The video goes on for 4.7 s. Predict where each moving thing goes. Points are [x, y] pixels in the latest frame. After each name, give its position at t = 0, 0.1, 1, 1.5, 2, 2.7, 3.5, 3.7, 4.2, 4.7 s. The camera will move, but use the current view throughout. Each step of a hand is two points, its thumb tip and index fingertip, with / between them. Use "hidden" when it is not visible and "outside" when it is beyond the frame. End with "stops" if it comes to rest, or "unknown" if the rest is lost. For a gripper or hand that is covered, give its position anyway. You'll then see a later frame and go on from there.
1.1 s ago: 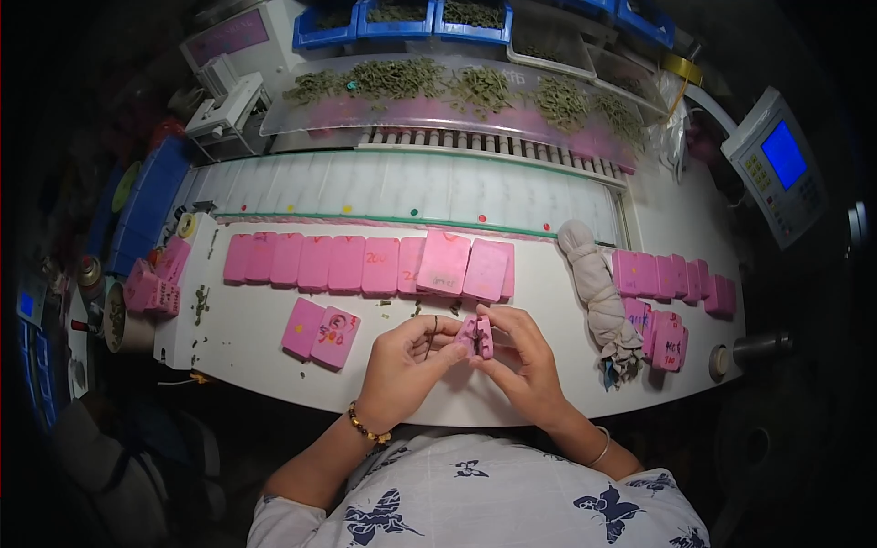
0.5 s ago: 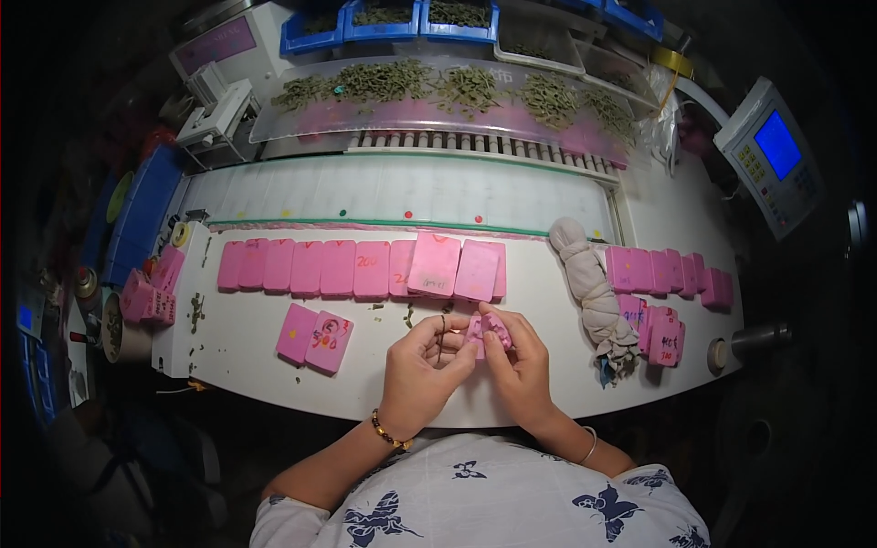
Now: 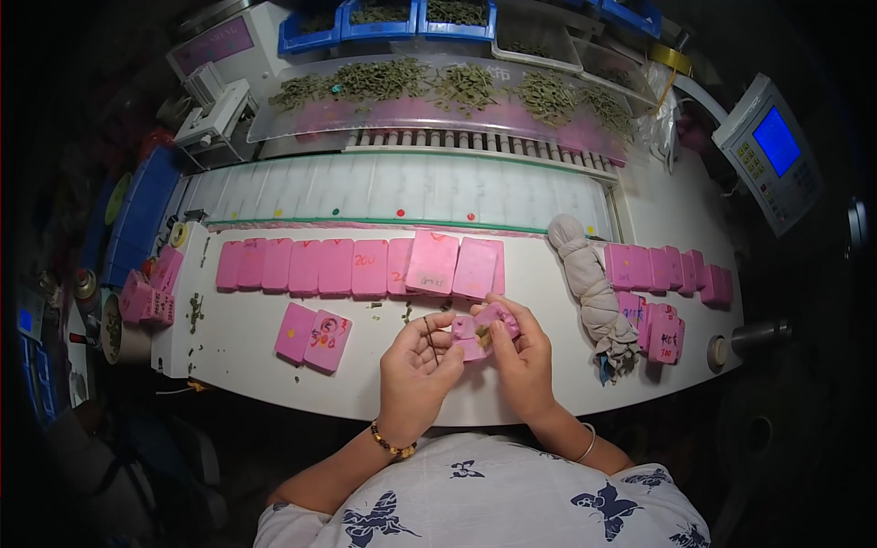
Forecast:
pink rubber mold half: [467, 340] [466, 340] [479, 385] [461, 367] stops
pink rubber mold half with yellow cavity: [495, 325] [495, 324] [493, 285] [485, 310] [454, 327] [461, 307] [446, 289] [463, 325] [486, 345] [486, 345]
small olive-green wax piece: [484, 332] [484, 330] [493, 284] [485, 316] [456, 329] [459, 315] [494, 290] [516, 274] [491, 290] [494, 302]
left hand: [462, 351]/[454, 319] [459, 350]/[451, 318] [478, 368]/[451, 324] [442, 324]/[422, 304] [453, 283]/[480, 308] [453, 271]/[464, 284] [432, 255]/[451, 257] [448, 260]/[462, 273] [481, 301]/[477, 300] [486, 303]/[481, 298]
right hand: [493, 324]/[488, 298] [497, 321]/[491, 294] [509, 268]/[496, 245] [496, 291]/[488, 262] [473, 318]/[477, 297] [475, 318]/[477, 298] [500, 299]/[499, 293] [531, 262]/[525, 264] [508, 284]/[507, 268] [509, 303]/[509, 292]

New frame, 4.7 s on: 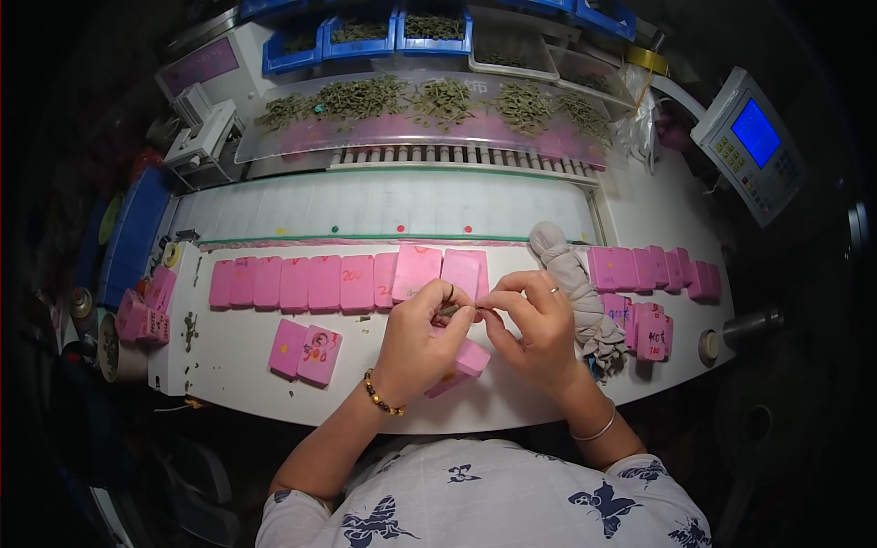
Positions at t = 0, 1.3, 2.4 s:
pink rubber mold half with yellow cavity: [469, 359] [469, 359] [457, 276]
small olive-green wax piece: [478, 310] [475, 292] hidden
left hand: [470, 311]/[465, 306] [458, 291]/[462, 273] [429, 232]/[482, 262]
right hand: [492, 310]/[492, 299] [487, 279]/[486, 290] [559, 294]/[559, 236]

